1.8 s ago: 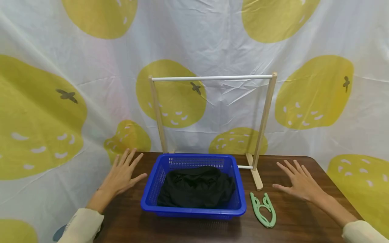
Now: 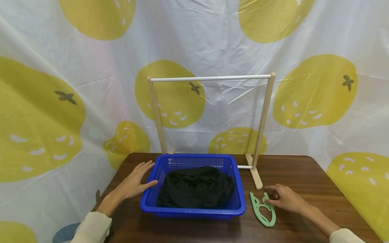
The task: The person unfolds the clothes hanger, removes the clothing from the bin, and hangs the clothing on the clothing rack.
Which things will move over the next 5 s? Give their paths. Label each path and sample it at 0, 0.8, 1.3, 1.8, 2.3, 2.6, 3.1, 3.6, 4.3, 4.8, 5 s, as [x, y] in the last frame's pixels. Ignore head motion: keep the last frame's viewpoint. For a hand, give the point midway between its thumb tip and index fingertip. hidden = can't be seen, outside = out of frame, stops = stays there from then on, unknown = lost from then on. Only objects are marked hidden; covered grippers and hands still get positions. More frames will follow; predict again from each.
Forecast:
green folding clothes hanger: [264, 211] [265, 211] [265, 212] [266, 210] [264, 196] [259, 188] [244, 172] [226, 165] [207, 166] [199, 170] [197, 170]
right hand: [261, 191] [261, 193] [263, 193] [264, 188] [265, 176] [262, 169] [249, 154] [232, 148] [214, 149] [206, 152] [204, 152]

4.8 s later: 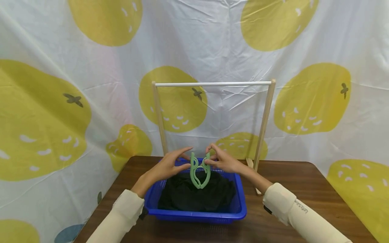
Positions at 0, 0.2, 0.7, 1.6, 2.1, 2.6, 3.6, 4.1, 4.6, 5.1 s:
green folding clothes hanger: [201, 173] [198, 173] [198, 171] [200, 163] [202, 161] [198, 159] [195, 149] [195, 148] [201, 152] [201, 153]
left hand: [195, 155] [195, 156] [189, 155] [183, 158] [184, 159] [180, 158] [176, 153] [177, 153] [182, 155] [185, 158]
right hand: [208, 156] [206, 155] [208, 151] [218, 141] [220, 139] [223, 143] [219, 154] [216, 155] [205, 152] [205, 153]

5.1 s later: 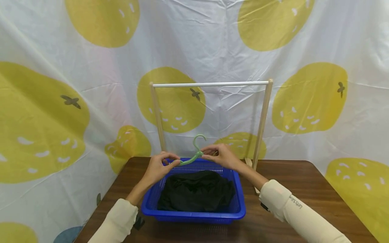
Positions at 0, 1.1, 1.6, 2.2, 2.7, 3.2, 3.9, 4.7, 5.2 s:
green folding clothes hanger: [199, 153] [197, 158] [198, 158] [201, 156] [207, 154] [211, 150] [206, 151] [201, 152] [196, 153]
left hand: [183, 159] [190, 156] [190, 152] [178, 143] [168, 145] [164, 152] [172, 159] [176, 163] [184, 160]
right hand: [204, 153] [200, 158] [201, 158] [204, 157] [211, 154] [214, 150] [209, 151] [211, 156] [209, 157]

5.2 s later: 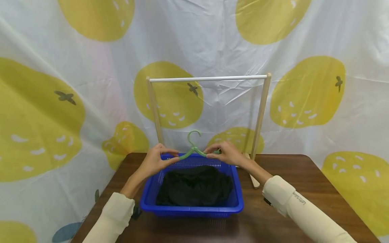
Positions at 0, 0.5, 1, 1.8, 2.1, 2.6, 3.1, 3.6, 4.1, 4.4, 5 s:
green folding clothes hanger: [194, 149] [188, 151] [186, 152] [185, 151] [186, 151] [184, 152] [182, 152] [178, 152] [175, 150] [175, 148] [183, 150]
left hand: [182, 156] [191, 152] [189, 153] [188, 153] [189, 153] [187, 153] [186, 153] [182, 153] [179, 151] [179, 150] [186, 151]
right hand: [207, 153] [201, 155] [206, 154] [198, 149] [194, 149] [199, 142] [210, 137] [221, 137] [226, 143] [227, 147] [219, 153]

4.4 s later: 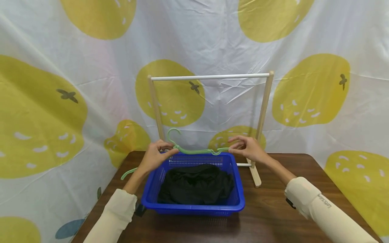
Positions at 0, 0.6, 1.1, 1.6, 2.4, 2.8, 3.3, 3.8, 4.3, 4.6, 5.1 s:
green folding clothes hanger: [177, 147] [185, 149] [196, 148] [204, 143] [217, 145] [224, 145] [229, 150] [229, 152] [221, 149] [219, 147] [219, 146]
left hand: [180, 149] [187, 150] [197, 149] [191, 151] [191, 155] [178, 164] [174, 171] [177, 158] [188, 154] [190, 152] [183, 155]
right hand: [229, 145] [221, 152] [209, 153] [218, 148] [216, 145] [222, 146] [227, 150] [227, 152] [220, 149] [217, 148] [218, 146]

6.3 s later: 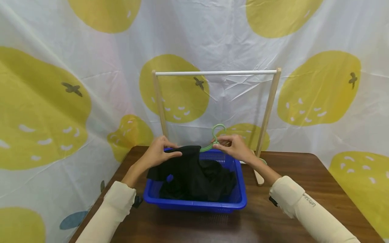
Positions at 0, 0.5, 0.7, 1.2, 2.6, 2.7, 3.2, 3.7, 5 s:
green folding clothes hanger: [216, 142] [209, 144] [206, 145] [206, 144] [203, 144] [202, 144] [201, 144] [195, 145] [175, 142]
left hand: [184, 150] [194, 151] [198, 150] [198, 146] [199, 146] [201, 147] [200, 146] [197, 146] [179, 143]
right hand: [214, 143] [208, 145] [206, 145] [206, 144] [203, 144] [203, 144] [205, 148] [206, 147] [224, 156]

